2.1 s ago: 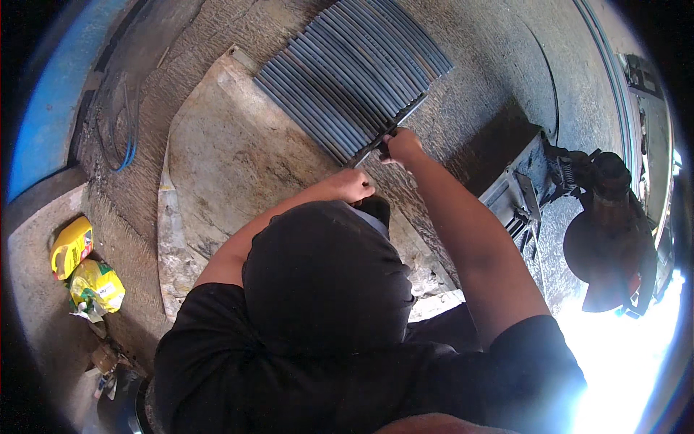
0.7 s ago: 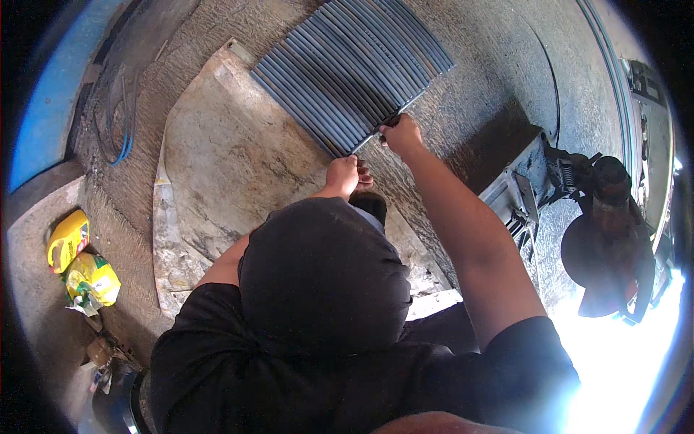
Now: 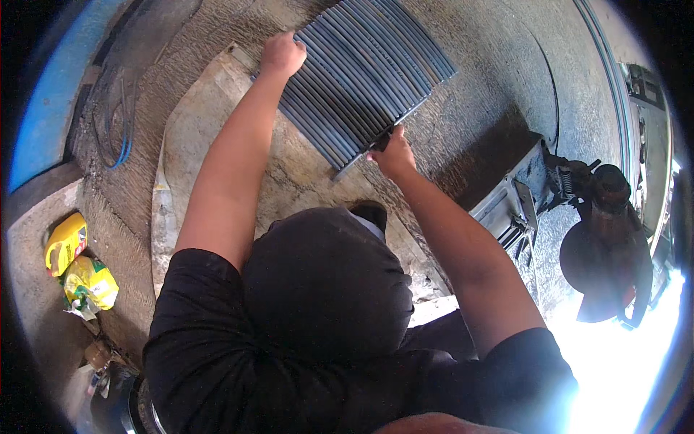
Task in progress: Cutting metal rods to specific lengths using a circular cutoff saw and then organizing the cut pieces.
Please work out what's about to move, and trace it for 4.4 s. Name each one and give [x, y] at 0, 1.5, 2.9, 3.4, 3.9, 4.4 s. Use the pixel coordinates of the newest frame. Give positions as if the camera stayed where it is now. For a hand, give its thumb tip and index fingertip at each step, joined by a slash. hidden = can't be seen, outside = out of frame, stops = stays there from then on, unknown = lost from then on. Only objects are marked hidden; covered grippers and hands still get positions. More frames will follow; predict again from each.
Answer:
left hand: [301, 42]/[291, 32] [267, 61]/[267, 56] [348, 72]/[349, 47] [371, 85]/[374, 58] [380, 94]/[384, 65] [374, 95]/[378, 62]

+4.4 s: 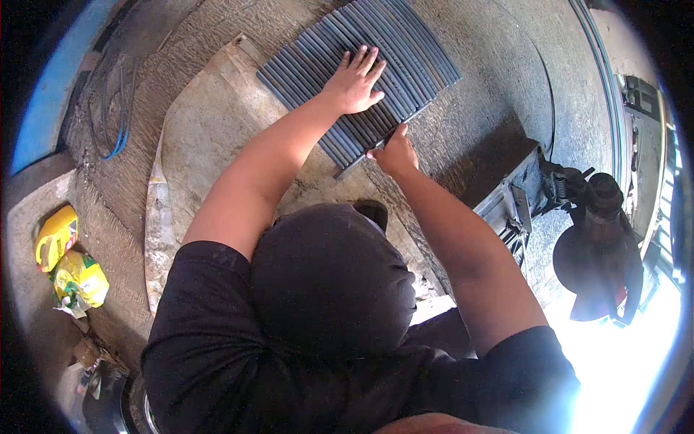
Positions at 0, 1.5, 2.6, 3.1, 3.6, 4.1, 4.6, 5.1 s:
short metal rod: [384, 141] [386, 141] [386, 139] [388, 141] [385, 141] [395, 142] [377, 106] [345, 112]
left hand: [379, 95]/[385, 64] [340, 99]/[329, 72] unknown
right hand: [371, 154]/[400, 132] [373, 154]/[404, 131] [373, 154]/[407, 127] [377, 138]/[387, 143] [376, 136]/[379, 141] [392, 140]/[393, 147] [378, 118]/[385, 113] [356, 132]/[368, 119]

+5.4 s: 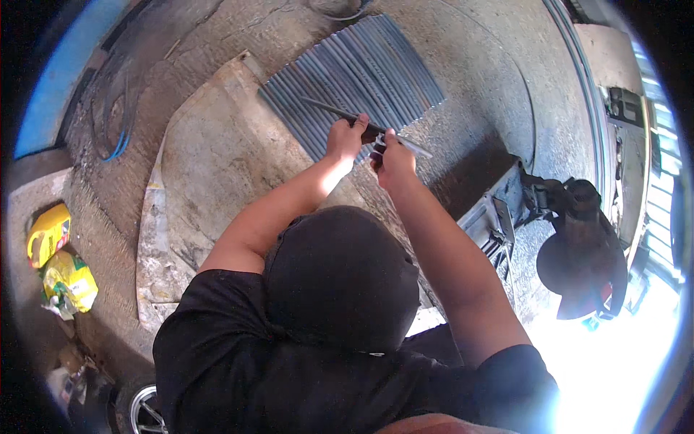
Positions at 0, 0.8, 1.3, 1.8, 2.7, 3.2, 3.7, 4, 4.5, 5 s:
short metal rod: [367, 126] [574, 173] [538, 202] [492, 184] [463, 178] [464, 182] [470, 186] [483, 200] [492, 218] [489, 211]
left hand: [365, 115]/[366, 126] [592, 175]/[575, 168] [551, 194]/[540, 187] [505, 180]/[495, 178] [465, 166]/[448, 168] [461, 171]/[445, 165] [466, 176]/[448, 174] [484, 206]/[471, 200] [500, 246]/[492, 238] [494, 251]/[485, 249]
right hand: [390, 131]/[378, 139] [573, 195]/[568, 191] [541, 214]/[534, 213] [502, 192]/[488, 183] [475, 195]/[463, 192] [477, 203]/[465, 199] [480, 207]/[470, 204] [490, 218]/[477, 213] [499, 252]/[490, 249] [497, 244]/[487, 243]

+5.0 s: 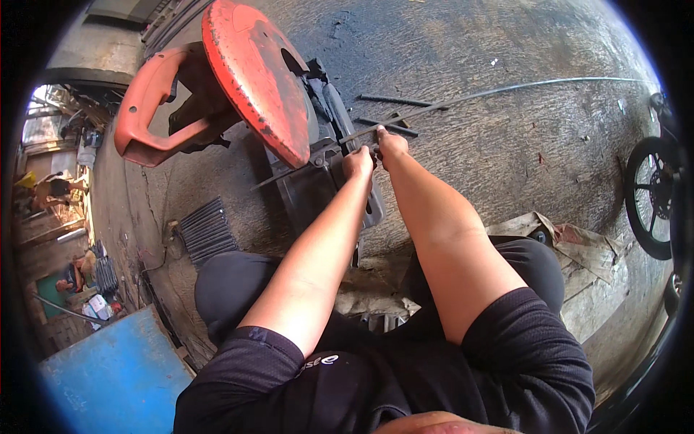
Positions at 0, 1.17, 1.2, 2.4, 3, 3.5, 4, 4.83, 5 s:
short metal rod: [298, 168] [302, 166] [300, 167] [296, 160] [318, 150] [317, 157] stops
long metal rod: [493, 91] [498, 92] [497, 93] [466, 96] [467, 99] [467, 102] [486, 97] [470, 103] [472, 103]
left hand: [368, 146]/[371, 154] [343, 140]/[358, 146] [338, 142]/[352, 147] [248, 183]/[255, 174] [271, 170]/[278, 171] [276, 185]/[282, 188] [274, 176]/[279, 178] [265, 179]/[271, 176] [266, 179]/[271, 176]
right hand: [380, 125]/[380, 138] [374, 129]/[369, 127] [368, 133]/[362, 131] [369, 118]/[363, 118] [387, 125]/[388, 122] [379, 121]/[383, 127] [381, 122]/[381, 127] [380, 124]/[382, 126] [386, 125]/[386, 125]

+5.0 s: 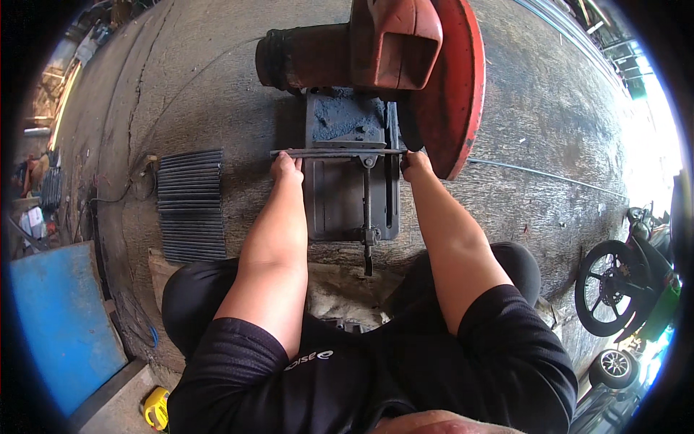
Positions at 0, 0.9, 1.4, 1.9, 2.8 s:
red cutoff saw: [388, 60] [388, 60] [388, 60] [388, 60] [382, 78]
right hand: [409, 150]/[409, 149] [401, 153]/[404, 152] [397, 153]/[399, 154] [423, 154]/[418, 158] [443, 120]/[486, 87]

